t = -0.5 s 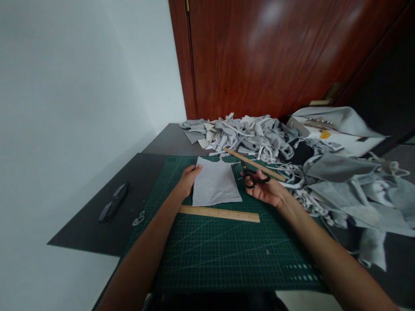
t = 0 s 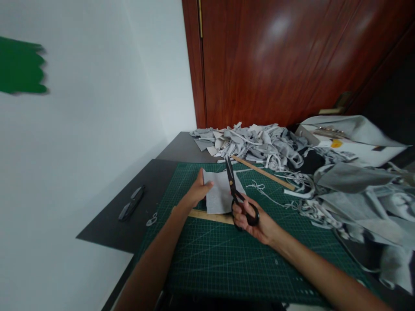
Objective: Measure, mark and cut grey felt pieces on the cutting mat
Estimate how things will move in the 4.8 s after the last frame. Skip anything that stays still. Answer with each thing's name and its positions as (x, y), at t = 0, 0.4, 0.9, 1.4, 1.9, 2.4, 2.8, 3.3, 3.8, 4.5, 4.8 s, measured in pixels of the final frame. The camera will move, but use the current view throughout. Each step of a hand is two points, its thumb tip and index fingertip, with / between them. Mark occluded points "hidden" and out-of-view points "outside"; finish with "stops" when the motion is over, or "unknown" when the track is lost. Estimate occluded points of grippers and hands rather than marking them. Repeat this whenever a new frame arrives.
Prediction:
grey felt square: (220, 191) (214, 210) (217, 235) (220, 229) (216, 232) (216, 232) (216, 232) (215, 234) stops
black tailor scissors: (235, 194) (234, 201) (238, 280) outside outside outside outside outside outside outside outside
left hand: (215, 182)/(208, 171) (210, 203)/(210, 198) (196, 262)/(200, 231) (198, 249)/(208, 243) (200, 290)/(205, 278) (205, 294)/(207, 286) (205, 294)/(207, 287) (206, 298)/(205, 291) stops
right hand: (244, 202)/(233, 196) (253, 208)/(231, 211) outside/(247, 304) outside outside outside outside outside outside outside outside

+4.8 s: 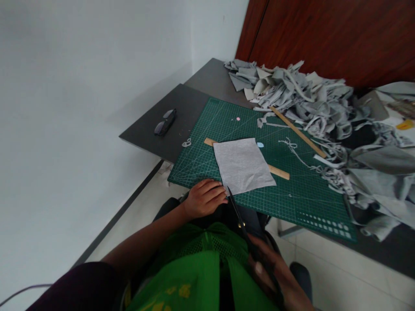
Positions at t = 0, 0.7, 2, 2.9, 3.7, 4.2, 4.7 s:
left hand: (228, 201)/(228, 197) (228, 201)/(228, 197) (229, 202)/(228, 197) (229, 202)/(227, 197) (229, 202)/(227, 197) (230, 203)/(228, 187) (229, 200)/(227, 187)
right hand: (252, 259)/(237, 234) (249, 258)/(232, 231) (255, 262)/(241, 238) (252, 262)/(237, 235) (249, 262)/(238, 235) (252, 262)/(236, 238) (253, 251)/(242, 232)

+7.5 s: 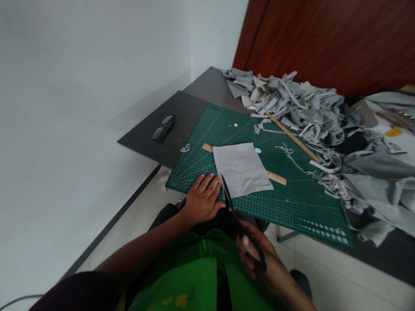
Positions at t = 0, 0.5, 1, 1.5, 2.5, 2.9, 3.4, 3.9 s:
right hand: (241, 235)/(232, 223) (243, 246)/(234, 231) (250, 245)/(239, 231) (246, 242)/(237, 228) (247, 241)/(237, 227) (245, 232)/(235, 221) (241, 227)/(232, 216) (245, 233)/(236, 220)

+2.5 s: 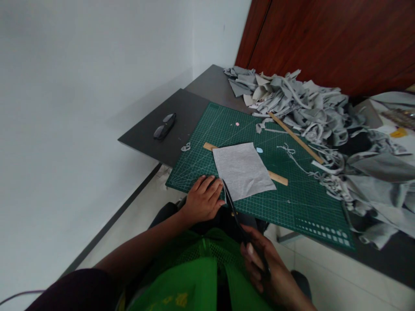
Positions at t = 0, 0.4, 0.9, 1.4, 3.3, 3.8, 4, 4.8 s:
grey felt square: (243, 171) (243, 170) (243, 170) (243, 172) (246, 180) (243, 187) stops
black tailor scissors: (237, 221) (236, 214) (235, 210) (237, 213) hidden (247, 239) (243, 231) (240, 225)
left hand: (223, 200)/(223, 185) (222, 201)/(224, 186) (222, 199)/(223, 183) (225, 200)/(222, 182) (221, 204)/(223, 200) (215, 213)/(220, 207) (214, 200)/(218, 187) (216, 205)/(221, 196)
right hand: (247, 241)/(237, 227) (245, 232)/(235, 221) (242, 227)/(233, 215) (245, 233)/(236, 220) unknown

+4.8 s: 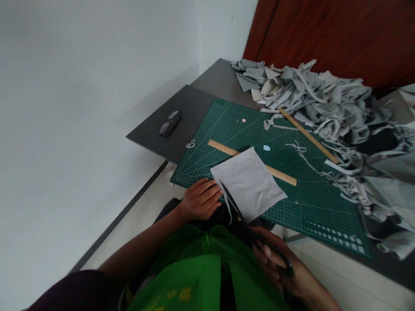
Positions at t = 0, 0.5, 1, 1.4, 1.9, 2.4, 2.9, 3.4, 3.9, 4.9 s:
black tailor scissors: (243, 224) (242, 224) (242, 225) (242, 225) (243, 224) (238, 217) (238, 216) (237, 216) (235, 212) (234, 211)
thin grey felt strip: (227, 202) (227, 203) (226, 203) (226, 203) (226, 203) (224, 199) (224, 199) (224, 201) (224, 202) (220, 195)
left hand: (219, 203)/(225, 194) (218, 203)/(224, 194) (219, 204)/(224, 194) (219, 204)/(223, 194) (217, 196)/(219, 180) (214, 193)/(218, 181) (213, 195)/(218, 182) (214, 196)/(218, 181) (213, 197)/(219, 181) (213, 191)/(216, 177)
right hand: (264, 247)/(244, 234) (256, 250)/(243, 232) (257, 249)/(245, 233) (257, 249)/(244, 233) (257, 248)/(247, 234) (250, 238)/(242, 226) (250, 237)/(241, 222) (248, 237)/(241, 223) (245, 231)/(238, 222) (243, 230)/(237, 217)

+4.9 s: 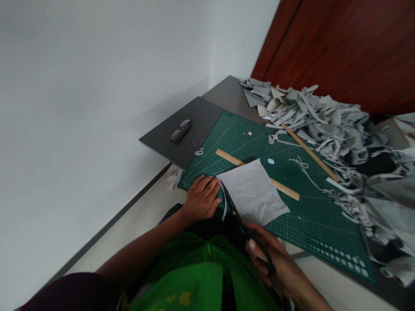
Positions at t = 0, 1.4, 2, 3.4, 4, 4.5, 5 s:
black tailor scissors: (239, 219) (237, 216) (236, 214) (235, 212) (265, 201) (262, 192) (309, 185)
thin grey felt strip: (225, 203) (222, 201) (222, 201) (221, 200) (225, 201) (221, 214) (275, 189)
left hand: (218, 198)/(222, 184) (217, 194)/(220, 180) (219, 198)/(220, 182) (219, 198)/(220, 183) (224, 203)/(222, 186) (228, 193)/(227, 196) (284, 180)/(264, 179)
right hand: (248, 239)/(241, 226) (245, 232)/(240, 225) (244, 229)/(239, 223) (243, 227)/(238, 220) (261, 213)/(260, 204) (259, 204)/(258, 197) (313, 192)/(302, 187)

